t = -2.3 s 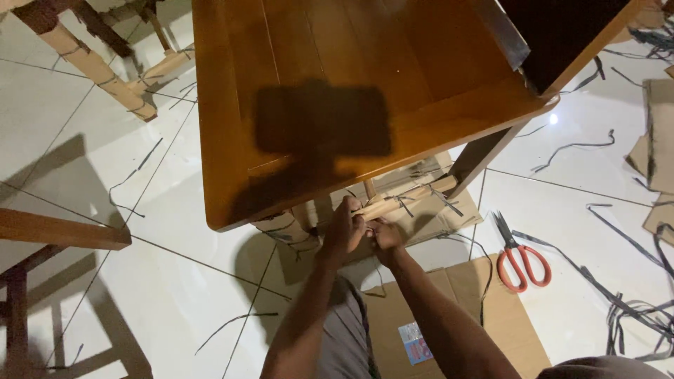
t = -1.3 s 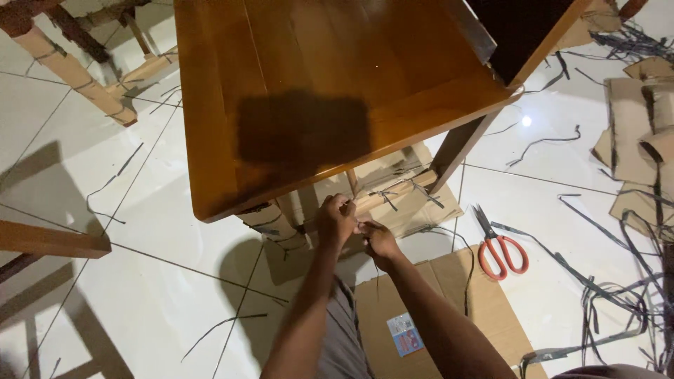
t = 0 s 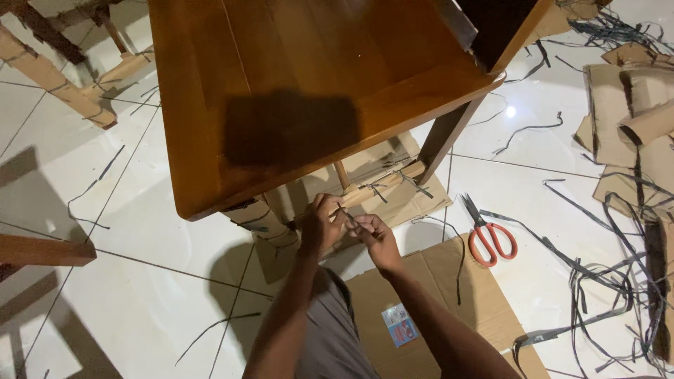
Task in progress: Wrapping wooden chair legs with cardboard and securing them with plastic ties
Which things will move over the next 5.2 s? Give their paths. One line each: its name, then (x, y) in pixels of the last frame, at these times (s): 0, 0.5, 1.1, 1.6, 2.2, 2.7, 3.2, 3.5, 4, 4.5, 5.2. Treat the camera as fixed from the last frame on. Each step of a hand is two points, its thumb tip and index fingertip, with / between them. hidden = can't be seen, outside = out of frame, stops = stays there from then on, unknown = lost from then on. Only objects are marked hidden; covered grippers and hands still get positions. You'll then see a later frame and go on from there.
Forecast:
left hand: (343, 211)/(340, 203) (340, 209)/(343, 206) (339, 208)/(342, 206) (341, 206)/(339, 203) (340, 208)/(344, 206) (339, 212)/(338, 211) (331, 195)/(329, 197) (329, 192)/(327, 195) (328, 191)/(326, 195) (327, 191)/(327, 194) (336, 190)/(335, 199)
right hand: (359, 230)/(352, 222) (346, 241)/(348, 242) (351, 210)/(352, 215) (349, 209)/(349, 213) (346, 228)/(345, 220) (354, 217)/(352, 211) (359, 226)/(354, 222) (357, 225)/(355, 222) (354, 229)/(348, 223) (354, 229)/(347, 232) (355, 231)/(347, 233)

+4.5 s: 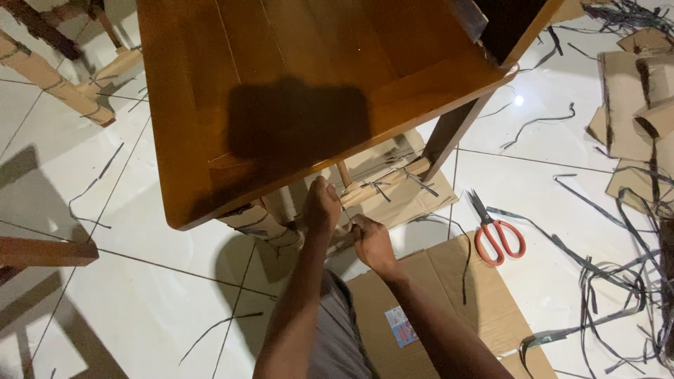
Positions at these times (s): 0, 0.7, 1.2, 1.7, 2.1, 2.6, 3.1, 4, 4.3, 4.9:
short black plastic tie: (345, 212) (343, 206) (345, 204) (343, 206) (342, 201) stops
left hand: (328, 187)/(327, 190) (336, 186)/(335, 195) (339, 186)/(336, 191) (336, 187)/(337, 194) (341, 196)/(339, 200) (334, 197)/(343, 189) (343, 201)/(343, 200) stops
right hand: (355, 226)/(349, 230) (356, 228)/(349, 230) (358, 218)/(353, 220) (350, 216)/(349, 222) (343, 205)/(341, 201) (345, 198)/(341, 205) (347, 198)/(347, 205) (343, 204)/(344, 204) stops

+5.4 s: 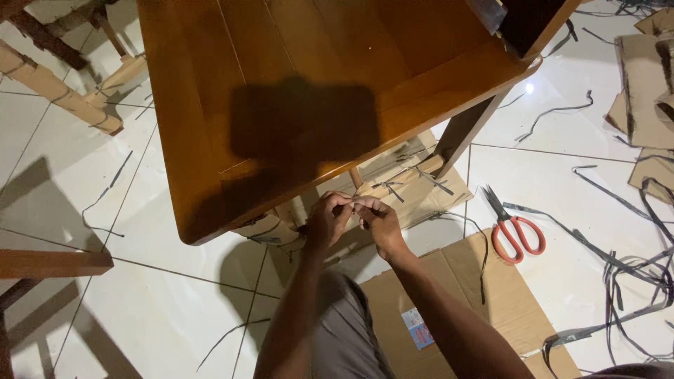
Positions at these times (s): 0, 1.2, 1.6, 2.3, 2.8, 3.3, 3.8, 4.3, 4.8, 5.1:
long black plastic tie: (484, 239) (484, 239) (484, 239) (484, 239) (465, 238) (389, 235) (358, 243) (354, 231) (340, 234) (339, 235)
left hand: (351, 202)/(348, 204) (343, 200)/(341, 200) (342, 201)/(340, 201) (349, 211)/(347, 200) (358, 252)/(360, 242) (337, 232)/(323, 214) (328, 225)/(329, 221) (336, 224)/(323, 212) (332, 229)/(313, 211) (320, 216)/(319, 217)
right hand: (356, 205)/(355, 205) (362, 231)/(359, 222) (365, 233)/(359, 231) (418, 249)/(419, 242) (457, 270)/(466, 251) (401, 265)/(402, 258) (386, 271)/(381, 264) (363, 247)/(364, 246) (321, 246)/(328, 243) (326, 247)/(332, 242)

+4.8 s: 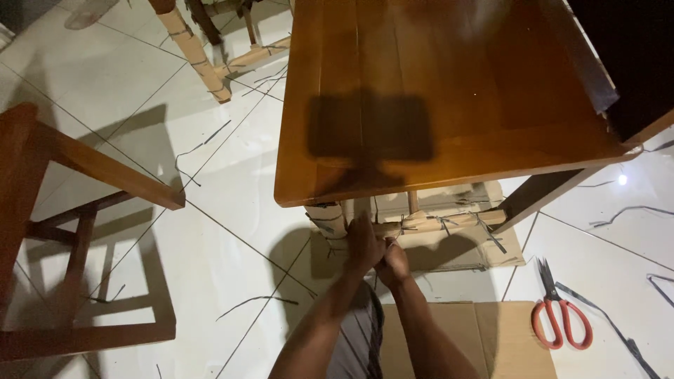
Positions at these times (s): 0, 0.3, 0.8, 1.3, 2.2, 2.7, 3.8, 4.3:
long black plastic tie: (385, 243) (384, 244) (381, 252) (377, 251) (378, 216) (379, 223) (384, 236) (384, 239)
left hand: (381, 235)/(370, 213) (375, 220)/(373, 221) (374, 225)/(374, 225) (376, 230)/(377, 230) (382, 239)/(382, 233) (372, 231)/(375, 228) stops
right hand: (366, 247)/(372, 247) (368, 251)/(374, 249) (383, 252)/(372, 253) (382, 271)/(381, 279) (380, 205)/(377, 212) (397, 197)/(393, 202) (386, 251)/(385, 239) (387, 251)/(384, 252)

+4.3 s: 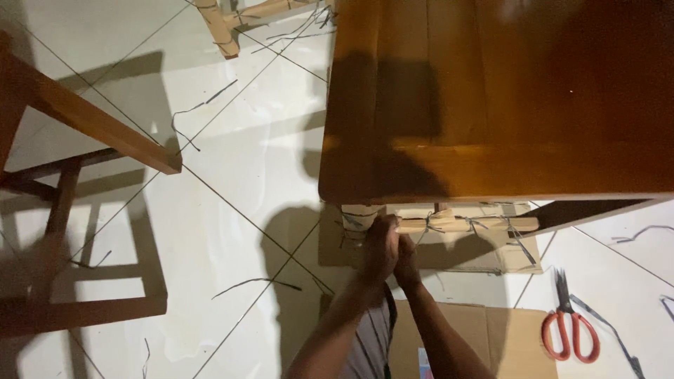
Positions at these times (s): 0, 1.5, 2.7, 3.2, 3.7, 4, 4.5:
long black plastic tie: (397, 232) (399, 247) (403, 261) (407, 259) (412, 250) stops
left hand: (397, 230)/(399, 219) (397, 222)/(399, 225) (400, 232)/(402, 232) (404, 237)/(407, 235) stops
right hand: (394, 242)/(391, 243) (392, 248)/(394, 259) (405, 270)/(401, 261) (411, 265)/(405, 260) (407, 256)/(405, 250) (408, 253)/(408, 254) (413, 255)/(410, 261)

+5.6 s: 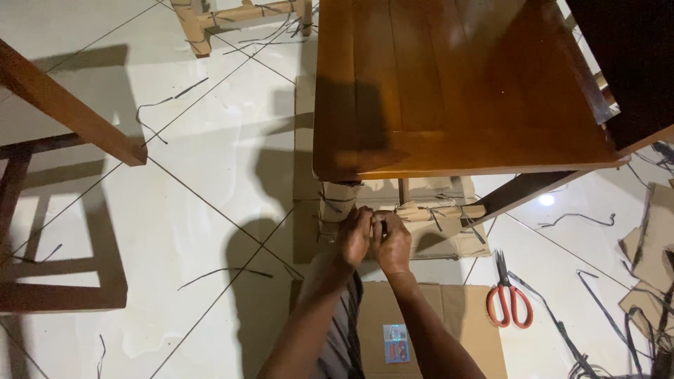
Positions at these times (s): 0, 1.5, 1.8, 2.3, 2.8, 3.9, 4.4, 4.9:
left hand: (368, 221)/(372, 221) (377, 220)/(374, 211) (363, 214)/(367, 211) (382, 222)/(370, 214) (367, 196)/(367, 200) (367, 220)/(366, 220) (368, 218)/(371, 211) (371, 217)/(370, 216)
right hand: (376, 219)/(378, 221) (375, 224)/(374, 223) (376, 224)/(373, 226) (377, 223)/(377, 224) (376, 233)/(375, 230) (380, 221)/(376, 227) (376, 213)/(375, 221) (376, 212)/(375, 222)

